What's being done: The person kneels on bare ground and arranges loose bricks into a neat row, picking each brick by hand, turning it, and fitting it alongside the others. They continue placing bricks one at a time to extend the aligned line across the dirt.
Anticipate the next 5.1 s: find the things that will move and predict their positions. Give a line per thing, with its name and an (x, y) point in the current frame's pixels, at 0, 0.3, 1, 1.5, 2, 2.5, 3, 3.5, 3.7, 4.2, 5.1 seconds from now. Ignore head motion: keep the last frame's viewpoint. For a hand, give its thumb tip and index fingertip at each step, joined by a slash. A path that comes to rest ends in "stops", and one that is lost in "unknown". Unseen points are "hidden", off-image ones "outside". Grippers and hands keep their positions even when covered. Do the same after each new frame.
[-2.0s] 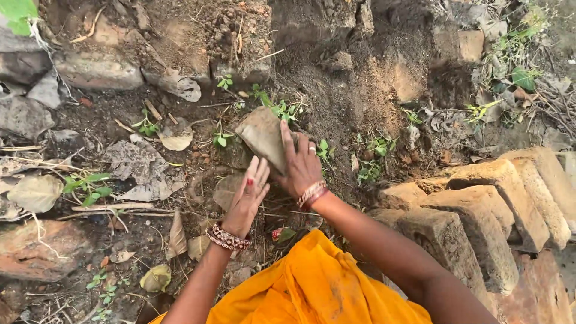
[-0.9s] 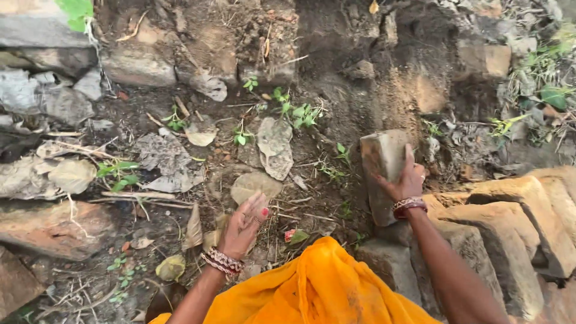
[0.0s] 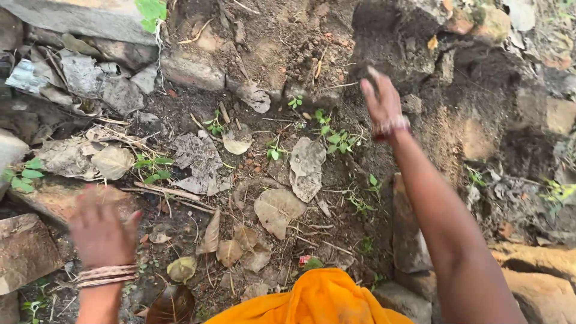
left hand: (143, 213)/(113, 189) (127, 234)/(93, 204) (121, 236)/(98, 203) (120, 236)/(98, 202) (116, 235)/(98, 203) (114, 235)/(98, 204) (116, 237)/(98, 204) (118, 239)/(99, 205) (118, 238)/(95, 206) (119, 235)/(95, 206) (123, 231)/(95, 209)
right hand: (366, 82)/(372, 68) (350, 45)/(352, 40) (326, 72)/(347, 69) (322, 97)/(347, 79) (324, 99)/(346, 81) (326, 97)/(346, 80) (322, 109)/(339, 84) (306, 110)/(286, 100) (307, 106)/(283, 92) (280, 102)/(286, 84) (312, 111)/(328, 83)

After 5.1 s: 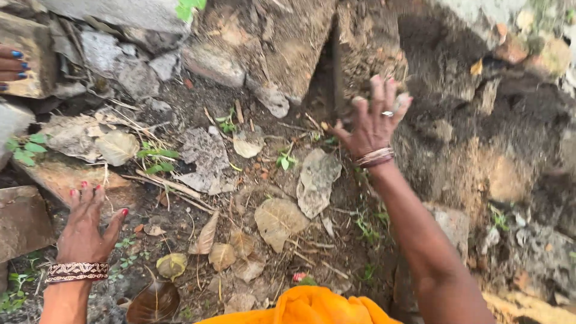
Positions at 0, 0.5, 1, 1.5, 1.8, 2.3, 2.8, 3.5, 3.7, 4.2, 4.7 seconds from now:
soil-covered brown brick: (369, 63) (369, 69) (360, 75) (341, 123) (346, 126) (344, 131) (337, 139) (392, 251) (388, 264) (391, 273) (395, 269)
left hand: (124, 214)/(100, 186) (124, 213)/(98, 183) (128, 216)/(104, 185) (133, 211)/(106, 181) (130, 215)/(108, 185) (129, 212)/(109, 178) (131, 203)/(111, 171) (126, 193)/(104, 172) (127, 197)/(103, 173) (133, 199)/(110, 172) (129, 209)/(118, 179)
right hand: (337, 123)/(360, 97) (402, 99)/(401, 108) (366, 113)/(399, 108) (338, 158)/(372, 129) (366, 103)/(401, 86) (356, 124)/(373, 111) (332, 147)/(384, 111) (377, 245)/(426, 220) (386, 259)/(424, 232) (395, 207)/(435, 190) (268, 136)/(278, 107)

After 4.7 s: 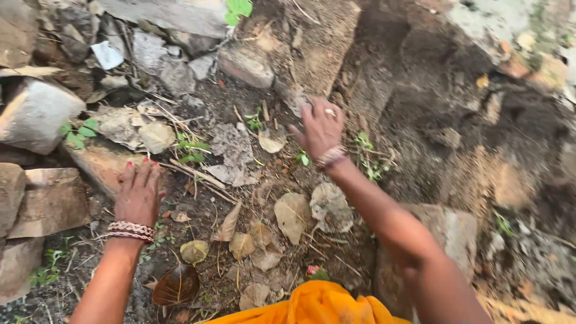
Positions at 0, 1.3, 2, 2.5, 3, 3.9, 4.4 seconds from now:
pale brick stamped HIND: (167, 14) (167, 14) (167, 14) (167, 14) outside outside (137, 28)
left hand: (161, 193)/(155, 164) (167, 204)/(156, 174) (170, 210)/(151, 174) (103, 129)/(71, 111) (127, 143)/(92, 115) (128, 142)/(88, 115) (109, 148)/(50, 123)
right hand: (292, 129)/(303, 103) (276, 100)/(292, 60) (275, 93)/(292, 51) (196, 114)/(195, 68) outside outside (105, 87)/(63, 57)

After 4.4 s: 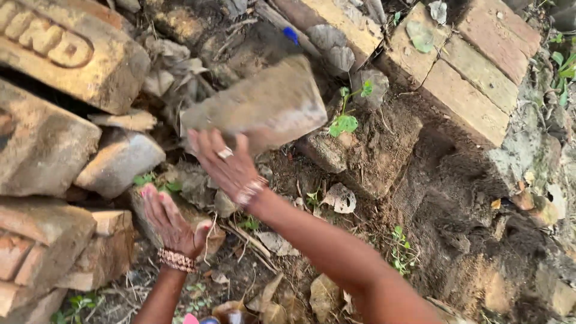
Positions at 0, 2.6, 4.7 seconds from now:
pale brick stamped HIND: (255, 110) (233, 177) (375, 252)
left hand: (211, 224)/(165, 191) (171, 133)/(171, 131) (395, 291)/(407, 221)
right hand: (214, 158)/(195, 132) (474, 215)/(490, 208) outside/(435, 322)

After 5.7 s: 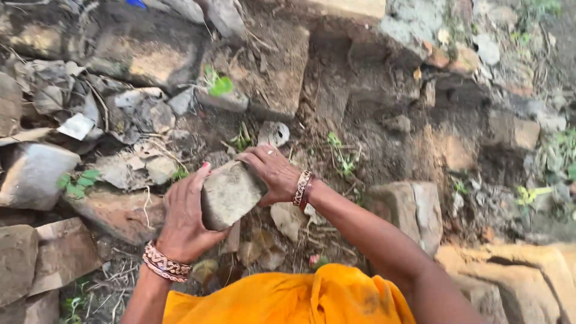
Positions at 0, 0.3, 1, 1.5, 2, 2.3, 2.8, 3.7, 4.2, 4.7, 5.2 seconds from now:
pale brick stamped HIND: (230, 193) (260, 225) (360, 231) (362, 225) (362, 225) (362, 225) (362, 225) (362, 225) (362, 225) (355, 210) (353, 205)
left hand: (232, 229)/(207, 165) (245, 254)/(249, 184) (294, 223)/(302, 191) (297, 223)/(296, 223) (306, 241)/(299, 237) (294, 242)/(294, 238) (294, 248)/(279, 245) (294, 246)/(286, 238) (346, 227)/(352, 201) (368, 190)/(356, 148) (367, 188)/(359, 146)
right hand: (263, 208)/(239, 157) (283, 253)/(280, 194) (369, 224)/(394, 208) (383, 273)/(405, 247) (382, 279)/(402, 244) (379, 279)/(403, 242) (378, 274)/(410, 237) outside/(414, 301) outside/(409, 299) (392, 264)/(424, 238) (358, 214)/(387, 193)

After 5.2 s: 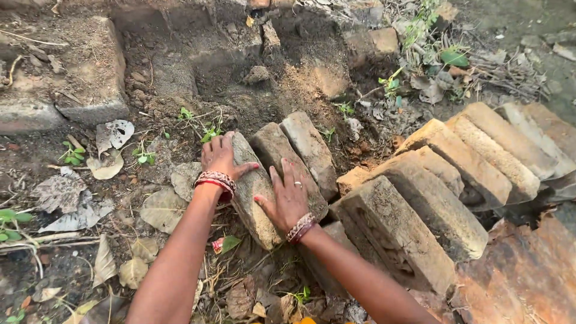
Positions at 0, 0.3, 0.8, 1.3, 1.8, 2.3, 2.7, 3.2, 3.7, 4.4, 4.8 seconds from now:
soil-covered brown brick: (286, 167) (286, 167) (286, 167) (286, 167) (286, 167) (286, 167) (286, 167) (278, 160) (275, 161) (278, 150) (277, 154)
pale brick stamped HIND: (254, 191) (250, 186) (248, 179) (247, 181) (245, 179) (234, 216) (189, 239) (205, 236) (205, 239) (200, 224) (200, 224)
left hand: (258, 168)/(230, 132) (256, 164)/(229, 127) (254, 163)/(227, 125) (250, 165)/(221, 128) (250, 165)/(218, 130) (240, 186)/(207, 152) (190, 240)/(163, 197) (194, 231)/(170, 182) (207, 241)/(193, 193) (295, 153)/(314, 137) (296, 157)/(302, 147)
right hand: (256, 197)/(274, 164) (247, 214)/(271, 170) (245, 229)/(268, 173) (249, 231)/(263, 174) (244, 227)/(258, 171) (240, 260)/(249, 201) (199, 303)/(198, 238) (285, 179)/(309, 149) (281, 183)/(309, 160) (284, 183)/(312, 153) (282, 183)/(307, 155)

